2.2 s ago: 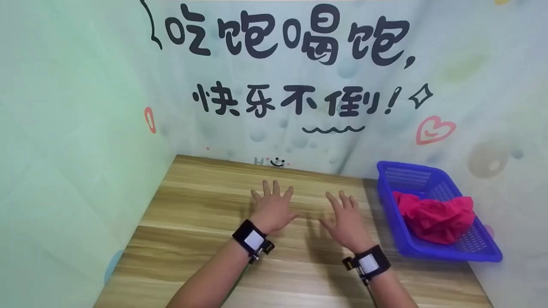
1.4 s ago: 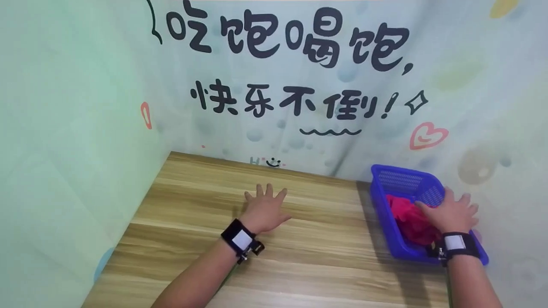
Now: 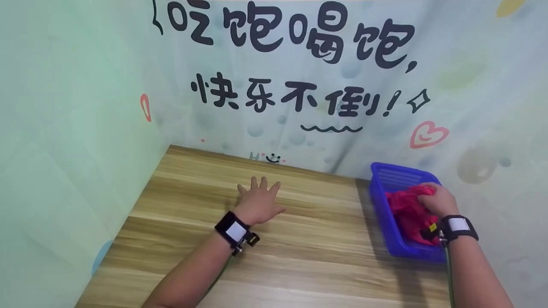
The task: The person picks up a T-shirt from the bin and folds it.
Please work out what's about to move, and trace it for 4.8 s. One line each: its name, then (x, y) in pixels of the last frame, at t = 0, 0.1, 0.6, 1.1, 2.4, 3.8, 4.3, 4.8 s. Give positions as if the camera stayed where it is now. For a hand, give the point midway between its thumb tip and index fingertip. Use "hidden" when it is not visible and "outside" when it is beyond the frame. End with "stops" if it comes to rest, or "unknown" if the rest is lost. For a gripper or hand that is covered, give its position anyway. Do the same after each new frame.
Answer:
red T-shirt: (413, 212) (412, 210) (409, 176) (366, 183) (289, 218) (285, 220) (286, 218) (284, 224)
right hand: (418, 189) (419, 186) (434, 157) (420, 148) (301, 196) (306, 211) (329, 196) (331, 223)

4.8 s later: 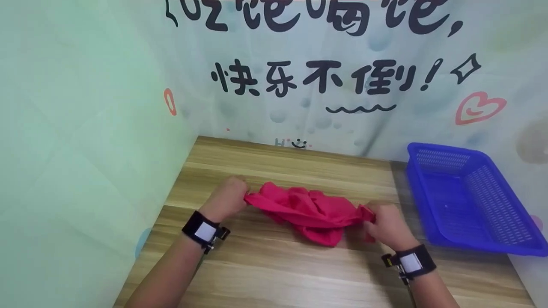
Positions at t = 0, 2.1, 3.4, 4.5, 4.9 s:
red T-shirt: (310, 212) (296, 215) (296, 215) (297, 205) (296, 205)
right hand: (361, 210) (366, 135) (361, 198) (372, 244) (367, 250)

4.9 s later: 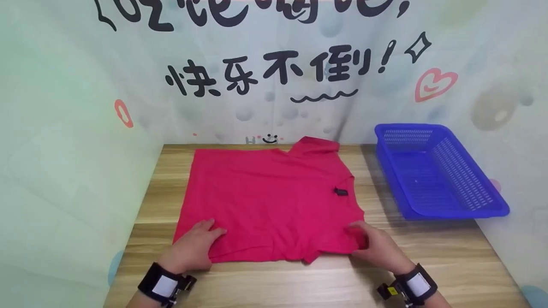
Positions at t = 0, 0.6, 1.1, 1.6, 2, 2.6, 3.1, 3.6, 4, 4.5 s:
left hand: (218, 241) (216, 242) (215, 243) (198, 252) (197, 247) (185, 253) (184, 255) (182, 258) (186, 226) (189, 208)
right hand: (346, 234) (343, 236) (350, 230) (349, 258) (361, 251) (352, 272) (351, 265) (363, 259) (359, 203) (339, 171)

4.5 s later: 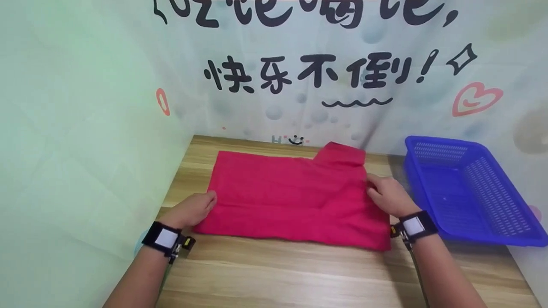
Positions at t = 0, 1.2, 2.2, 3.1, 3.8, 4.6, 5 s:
red T-shirt: (295, 198) (293, 196) (294, 213) (298, 217) stops
left hand: (214, 198) (217, 179) (229, 218) (240, 169) (237, 172) (234, 171) (227, 174)
right hand: (365, 179) (357, 175) (352, 227) (355, 160) (348, 165) (348, 168) (355, 174)

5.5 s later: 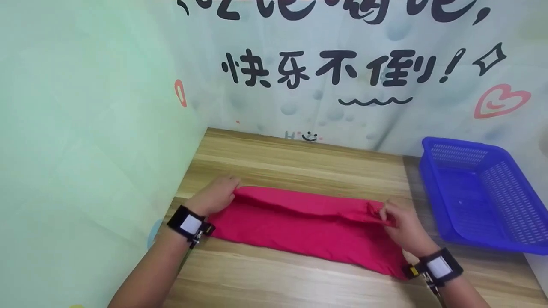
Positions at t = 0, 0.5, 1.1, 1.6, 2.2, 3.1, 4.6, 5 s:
red T-shirt: (308, 224) (305, 226) (304, 229) (305, 230) (306, 231) (309, 225) (323, 222) (326, 219)
left hand: (236, 185) (224, 201) (215, 204) (218, 211) (245, 209) (254, 229) (316, 278) (344, 279)
right hand: (382, 215) (380, 241) (365, 266) (361, 257) (361, 249) (362, 222) (323, 169) (313, 166)

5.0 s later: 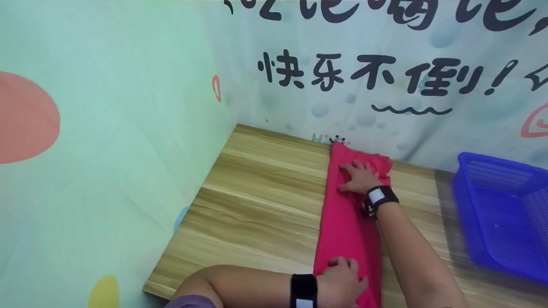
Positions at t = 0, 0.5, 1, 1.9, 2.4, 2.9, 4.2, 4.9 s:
red T-shirt: (348, 226) (350, 227) (354, 226) (352, 230) (354, 229) (355, 213) (354, 205) (353, 209)
left hand: (362, 288) (349, 291) (322, 293) (326, 286) (335, 258) (339, 202) (335, 224) (327, 236)
right hand: (338, 171) (348, 180) (352, 305) (351, 304) (365, 271) (365, 209) (366, 229) (367, 252)

